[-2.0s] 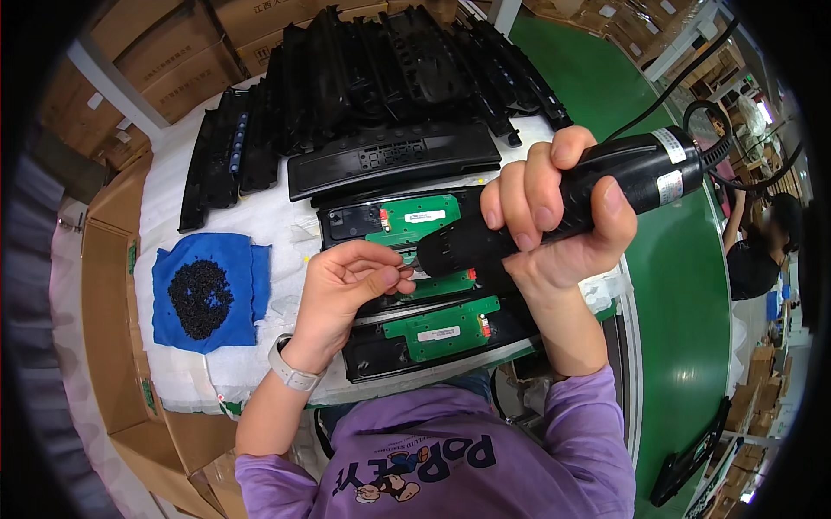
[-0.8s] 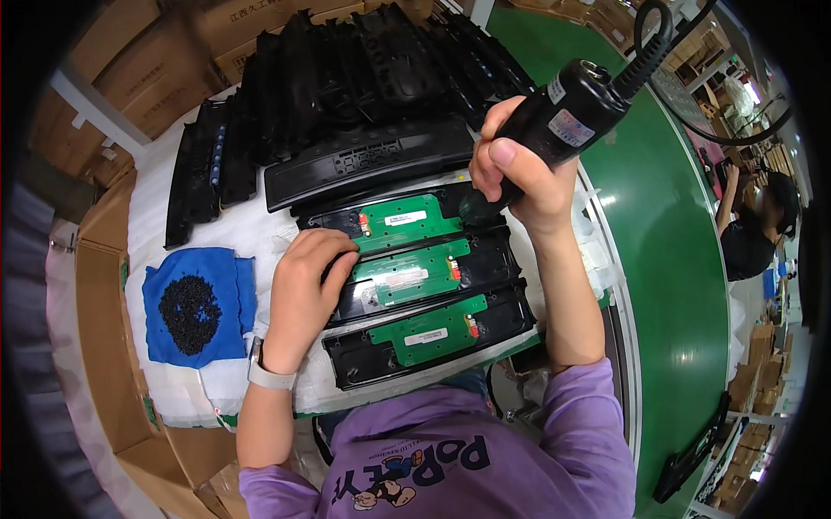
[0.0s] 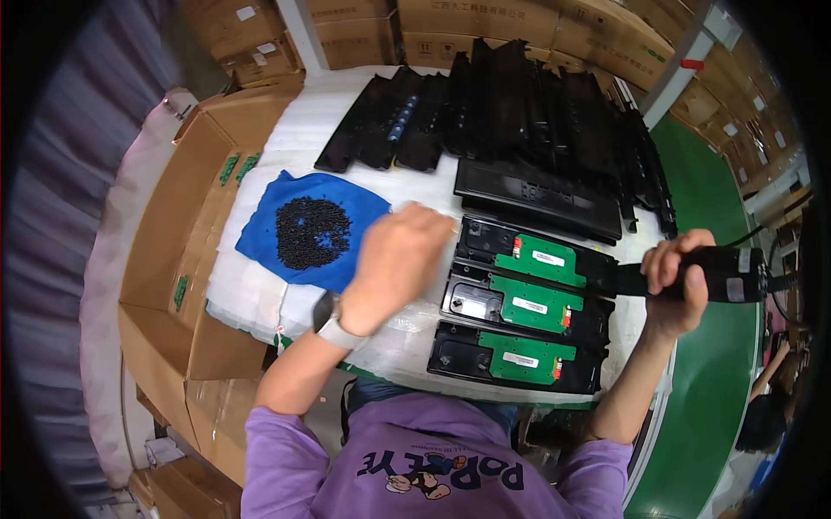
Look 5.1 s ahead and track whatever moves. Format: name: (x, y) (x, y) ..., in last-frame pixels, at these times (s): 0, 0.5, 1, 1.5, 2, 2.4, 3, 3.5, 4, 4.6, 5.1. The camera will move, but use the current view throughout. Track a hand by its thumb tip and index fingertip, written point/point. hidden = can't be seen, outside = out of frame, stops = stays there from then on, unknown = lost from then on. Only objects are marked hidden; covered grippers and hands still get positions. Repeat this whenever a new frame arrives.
black corded electric screwdriver: (688, 276) (669, 262) (676, 265) (691, 295) (679, 297) (670, 275) (666, 241) (641, 230) (670, 262) (663, 268) (649, 266)
left hand: (437, 235)/(441, 228) (303, 202)/(295, 202) (374, 182)/(388, 183) (515, 261)/(523, 262) (514, 274)/(519, 273) (515, 294)/(513, 297) (502, 261)/(503, 263) (500, 261)/(505, 257) (508, 270)/(516, 265) (512, 285)/(521, 273) (484, 239)/(496, 248)
right hand: (694, 273)/(684, 239) (677, 259)/(666, 229) (686, 264)/(670, 228) (738, 320)/(726, 253) (716, 323)/(703, 259) (702, 281)/(672, 229) (661, 228)/(646, 211) (594, 238)/(598, 224) (686, 259)/(663, 224) (692, 254)/(671, 227) (590, 280)/(596, 253)

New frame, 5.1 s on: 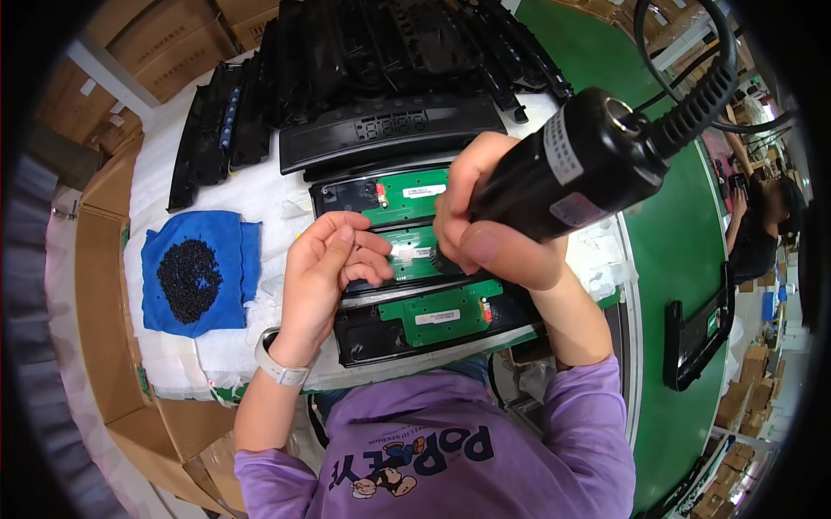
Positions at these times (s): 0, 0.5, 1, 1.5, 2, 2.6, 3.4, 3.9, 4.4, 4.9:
black corded electric screwdriver: (545, 182) (520, 213) (595, 184) (585, 188) (558, 124) (521, 121) (589, 194) (601, 146) (573, 130) (580, 138)
left hand: (347, 224)/(368, 226) (359, 234)/(366, 229) (400, 261)/(401, 262) (399, 261)/(405, 259) (362, 232)/(379, 228) (368, 226)/(380, 239) (401, 259)/(397, 266) (364, 233)/(378, 233) (353, 226)/(367, 223) (361, 225)/(377, 224)
right hand: (457, 239)/(461, 194) (432, 261)/(444, 230) (655, 166)/(602, 123) (630, 166)/(580, 126) (516, 125)/(501, 111) (456, 145)/(468, 137) (649, 187)/(585, 138) (602, 135)/(549, 114) (527, 139)/(521, 127) (519, 162)/(522, 151)

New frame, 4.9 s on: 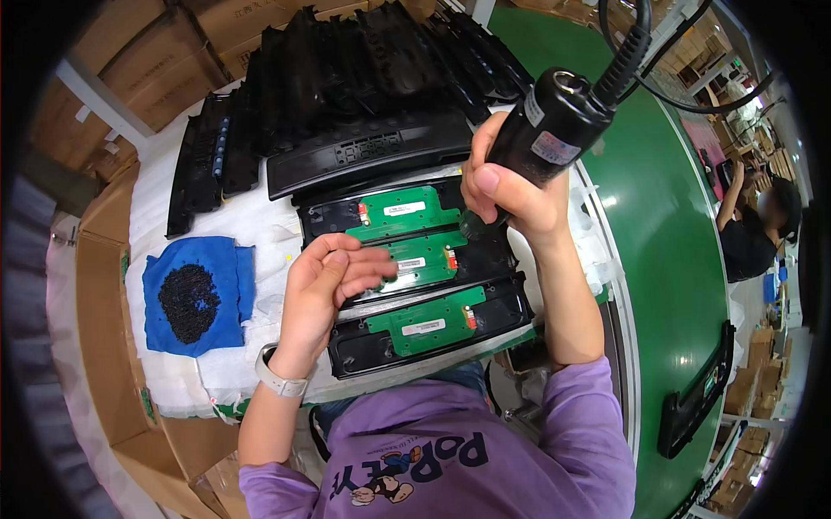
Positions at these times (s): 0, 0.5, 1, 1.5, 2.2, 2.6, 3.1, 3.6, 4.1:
black corded electric screwdriver: (535, 143) (577, 193) (556, 214) (550, 183) (522, 182) (513, 199) (556, 192) (544, 207) (548, 201)
left hand: (343, 243)/(358, 241) (375, 263)/(377, 266) (387, 281)/(386, 290) (336, 244)/(354, 236) (337, 240)/(359, 254) (357, 250)/(367, 259) (370, 262)/(379, 259) (391, 289)/(392, 283) (383, 276)/(390, 260)
right hand: (477, 172)/(483, 161) (624, 200)/(548, 152) (628, 220)/(549, 161) (519, 201)/(488, 172) (450, 235)/(463, 208) (439, 246)/(453, 217) (597, 185)/(534, 151) (611, 172)/(543, 141) (598, 194)/(517, 166)

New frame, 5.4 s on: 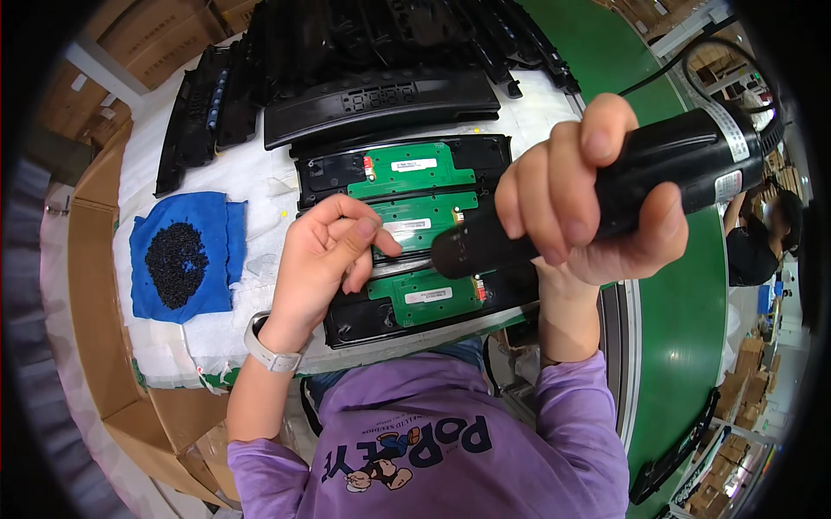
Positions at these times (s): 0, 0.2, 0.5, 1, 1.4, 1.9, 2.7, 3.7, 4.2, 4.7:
black corded electric screwdriver: (610, 192) (599, 194) (593, 203) (586, 199) (518, 174) (488, 207) (590, 194) (559, 182) (524, 207) (500, 244)
left hand: (372, 221)/(376, 222) (384, 238)/(385, 244) (391, 246)/(387, 246) (386, 245)/(387, 251) (300, 198)/(312, 189) (294, 187)/(318, 178) (370, 232)/(367, 236) (334, 234)/(328, 224) (335, 255)/(326, 247) (330, 243)/(318, 244)
right hand: (682, 214)/(589, 141) (688, 203)/(612, 125) (683, 223)/(612, 142) (685, 201)/(609, 126) (435, 228)/(423, 174) (387, 289)/(402, 244) (691, 187)/(631, 120) (629, 170)/(546, 130) (453, 265)/(442, 211) (385, 318)/(417, 257)

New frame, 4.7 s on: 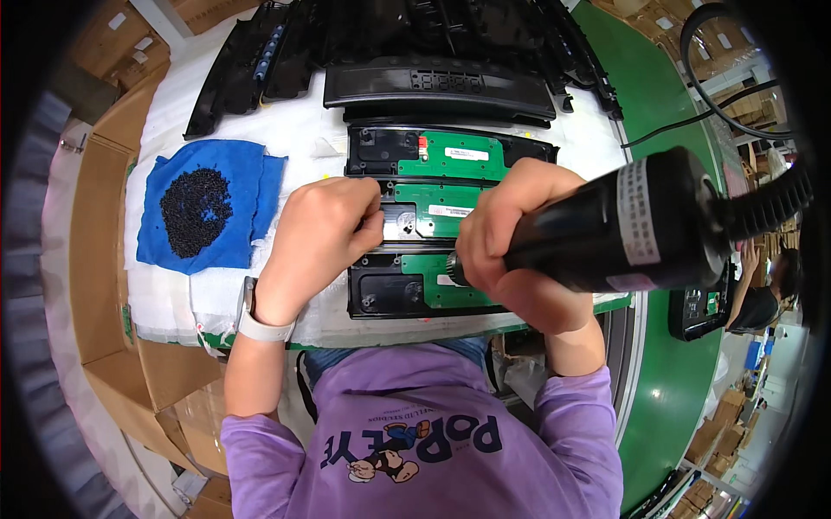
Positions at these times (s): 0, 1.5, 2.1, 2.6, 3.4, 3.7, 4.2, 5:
black corded electric screwdriver: (584, 236) (555, 192) (471, 163) (529, 194) (576, 209) (566, 196) (570, 214) (558, 280)
left hand: (373, 216)/(361, 215) (294, 197)/(273, 149) (190, 192)/(184, 196) (310, 219)/(320, 221) (370, 252)/(375, 243) (374, 260)/(380, 251) (385, 266)/(380, 256) (385, 258)/(378, 252)
right hand: (466, 291)/(499, 237) (568, 180)/(499, 138) (365, 233)/(386, 190) (509, 238)/(448, 158) (669, 215)/(596, 134) (641, 196)/(572, 123) (638, 187)/(577, 128) (466, 321)/(475, 256)

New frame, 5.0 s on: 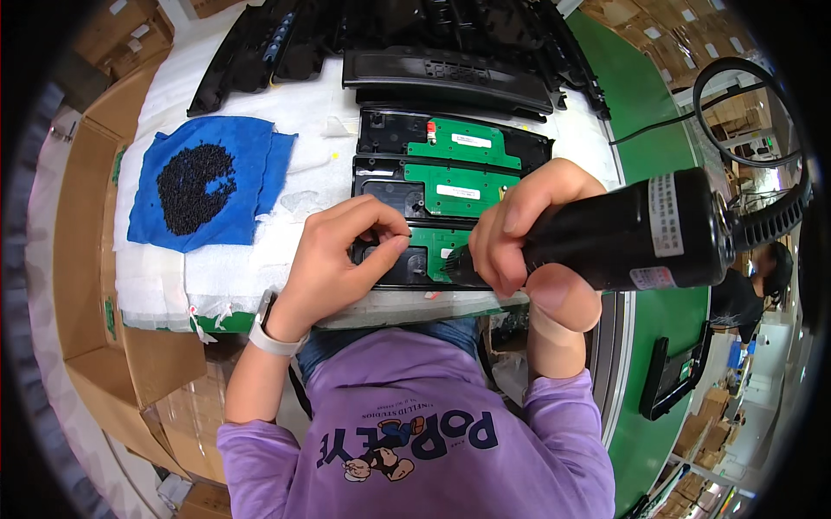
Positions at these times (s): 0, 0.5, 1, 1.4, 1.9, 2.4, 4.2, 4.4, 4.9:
black corded electric screwdriver: (591, 240) (580, 276) (585, 237) (611, 202) (603, 204) (594, 205) (604, 306) (642, 254) (636, 245)
left hand: (401, 241)/(395, 234) (405, 236)/(396, 229) (397, 230)/(395, 230) (397, 236)/(393, 230) (397, 236)/(389, 229) (397, 241)/(395, 231) (428, 227)/(434, 218) (429, 239)/(435, 229) (431, 243)/(434, 235)
right hand: (508, 282)/(514, 221) (479, 329)/(494, 261) (535, 289)/(513, 223) (695, 207)/(655, 145) (680, 213)/(631, 148) (674, 208)/(619, 150) (556, 362)/(552, 302) (706, 309)/(686, 240) (713, 294)/(693, 224)

